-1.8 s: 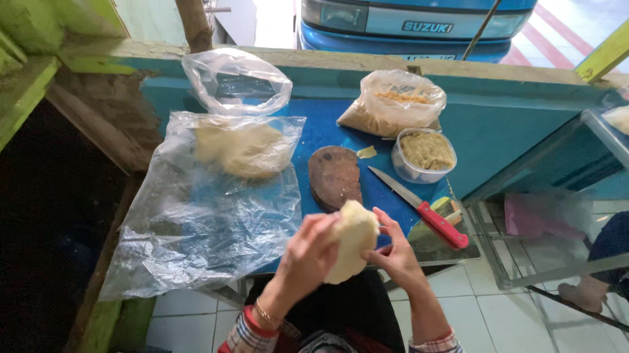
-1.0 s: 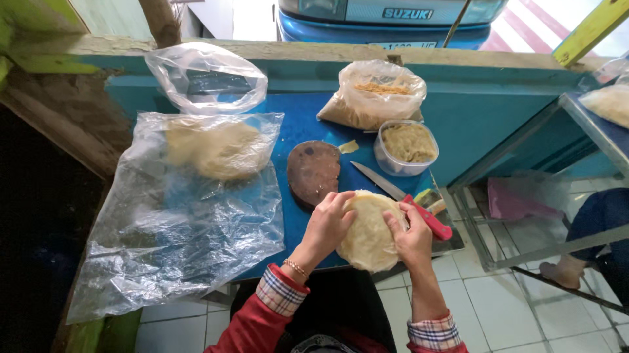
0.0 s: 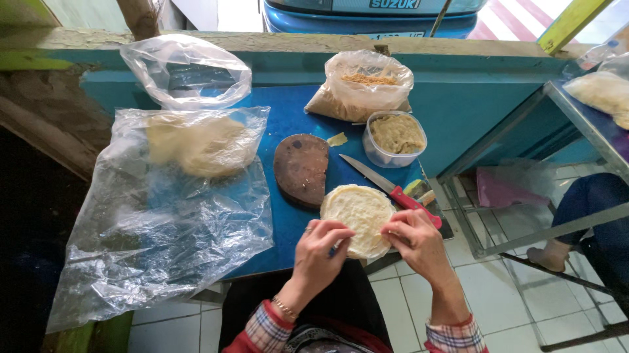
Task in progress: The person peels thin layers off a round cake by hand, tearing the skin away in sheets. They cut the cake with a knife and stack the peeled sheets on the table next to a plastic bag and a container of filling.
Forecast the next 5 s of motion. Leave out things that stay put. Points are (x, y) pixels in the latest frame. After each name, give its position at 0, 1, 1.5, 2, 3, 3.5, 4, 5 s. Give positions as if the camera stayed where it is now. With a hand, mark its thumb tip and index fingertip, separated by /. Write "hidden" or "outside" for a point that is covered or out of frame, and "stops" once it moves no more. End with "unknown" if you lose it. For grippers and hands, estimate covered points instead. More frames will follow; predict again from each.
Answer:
thin round pastry sheet: hidden (367, 230) (369, 225) (356, 204) (320, 174) (335, 190) (329, 213) (326, 234)
left hand: (348, 240)/(351, 234) (364, 216)/(359, 215) (356, 210)/(358, 204) (339, 173)/(342, 168) (295, 149)/(294, 143) (312, 186)/(307, 177) (335, 210)/(337, 189) (318, 216)/(328, 213)
right hand: (384, 236)/(385, 228) (376, 227)/(378, 219) (382, 214)/(385, 199) (357, 179)/(354, 179) (300, 142)/(303, 148) (342, 163)/(343, 168) (339, 203)/(331, 188) (344, 211)/(342, 202)

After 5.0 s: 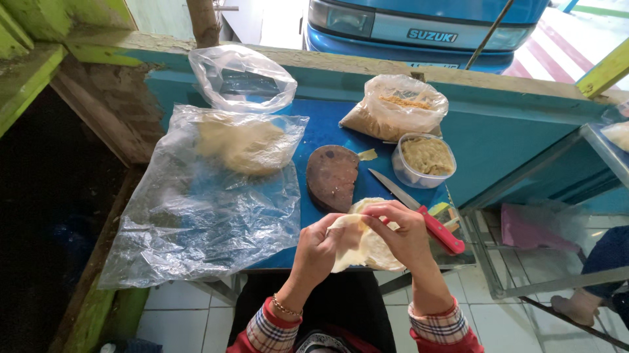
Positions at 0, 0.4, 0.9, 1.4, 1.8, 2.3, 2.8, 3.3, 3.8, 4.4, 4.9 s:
left hand: (343, 222)/(352, 221) (354, 229)/(355, 228) (350, 228)/(352, 224) (355, 233)/(357, 231) (351, 233)/(354, 229) (355, 236)/(356, 231) (346, 232)/(350, 229) (349, 233)/(351, 227) (351, 236)/(352, 228) (346, 231)/(349, 229) (346, 228)/(349, 224)
right hand: (367, 220)/(366, 212) (365, 219)/(365, 215) (356, 231)/(361, 221) (361, 224)/(363, 220) (357, 235)/(363, 224) (360, 230)/(364, 222) (361, 223)/(364, 218) (363, 222)/(365, 218) (358, 230)/(361, 224) stops

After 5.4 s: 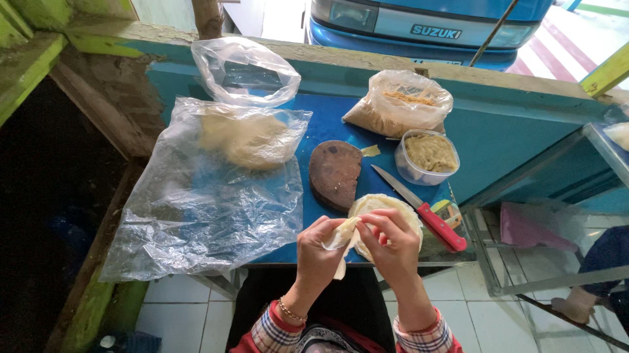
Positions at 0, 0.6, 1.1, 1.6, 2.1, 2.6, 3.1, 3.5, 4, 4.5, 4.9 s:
thin round pastry sheet: (343, 238) (340, 239) (343, 243) (369, 257) (376, 258) (372, 258) (371, 263) (369, 263) (364, 265) (352, 261) (334, 257)
left hand: (354, 234)/(351, 221) (348, 229)/(349, 224) (325, 217)/(338, 219) (343, 240)/(335, 225) (355, 244)/(354, 233) (350, 241)/(349, 236) (349, 253)/(351, 245) (350, 253)/(348, 249) (352, 243)/(347, 238) (349, 241)/(349, 240) (357, 240)/(349, 236)
right hand: (359, 224)/(363, 218) (352, 229)/(355, 220) (366, 235)/(360, 226) (370, 232)/(366, 231) (378, 230)/(373, 228) (368, 247)/(362, 233) (364, 247)/(360, 248) (362, 252)/(362, 254) (364, 254)/(359, 253) (360, 247)/(377, 223) (360, 238)/(362, 229)

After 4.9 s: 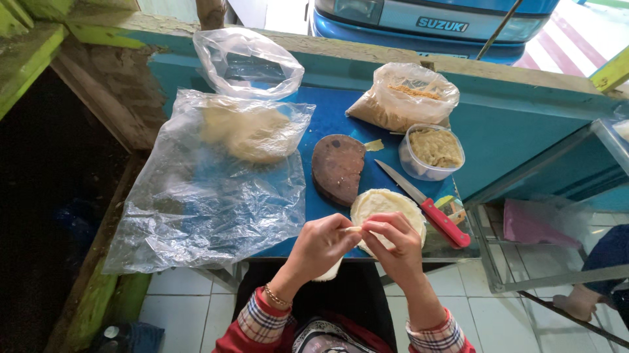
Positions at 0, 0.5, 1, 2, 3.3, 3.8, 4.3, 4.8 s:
left hand: (359, 235)/(352, 231) (350, 225)/(352, 226) (354, 236)/(354, 230) (347, 229)/(349, 234) (354, 235)/(353, 237) (355, 245)/(354, 244) (351, 235)/(352, 236) (354, 238)/(353, 235)

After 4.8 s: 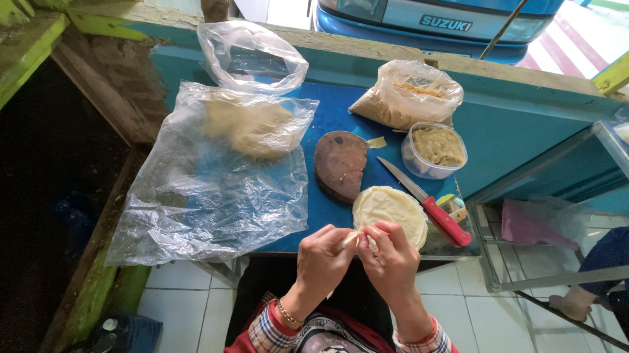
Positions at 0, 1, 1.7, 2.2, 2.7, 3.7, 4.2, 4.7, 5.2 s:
thin round pastry sheet: (346, 243) (346, 254) (348, 256) (366, 275) (364, 247) (341, 159) stops
left hand: (355, 235)/(355, 232) (350, 245)/(353, 248) (348, 229)/(352, 241) (346, 256)/(358, 259) (352, 237)/(351, 242) (317, 195)/(338, 178) (332, 238)/(339, 220) (355, 265)/(371, 249) (359, 269)/(374, 254)
right hand: (363, 233)/(367, 228) (365, 234)/(365, 229) (368, 255)/(364, 229) (381, 254)/(373, 238) (397, 233)/(384, 212) (369, 195)/(351, 179) (386, 258)/(389, 245) (386, 254)/(388, 246) (384, 252)/(387, 244)

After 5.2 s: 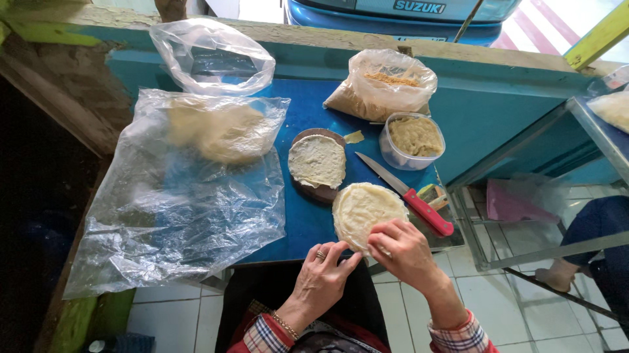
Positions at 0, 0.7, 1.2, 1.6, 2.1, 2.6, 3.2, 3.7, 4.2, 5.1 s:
thin round pastry sheet: hidden (371, 221) (381, 231) (376, 223) (379, 163) (332, 164) (318, 161) stops
left hand: (345, 269)/(359, 253) (377, 252)/(372, 247) (381, 233)/(374, 230) (369, 210)/(365, 207) (375, 151)/(373, 145) (334, 133)/(333, 131) (301, 132)/(301, 121) (318, 177)/(321, 178) (341, 231)/(342, 226) (336, 244)/(342, 235)
right hand: (370, 249)/(372, 241) (389, 242)/(388, 237) (385, 232)/(388, 226) (384, 213)/(383, 198) (389, 159)/(392, 153) (336, 143)/(332, 126) (309, 132)/(307, 121) (321, 143)/(321, 132) (367, 225)/(370, 218) (347, 227)/(354, 222)

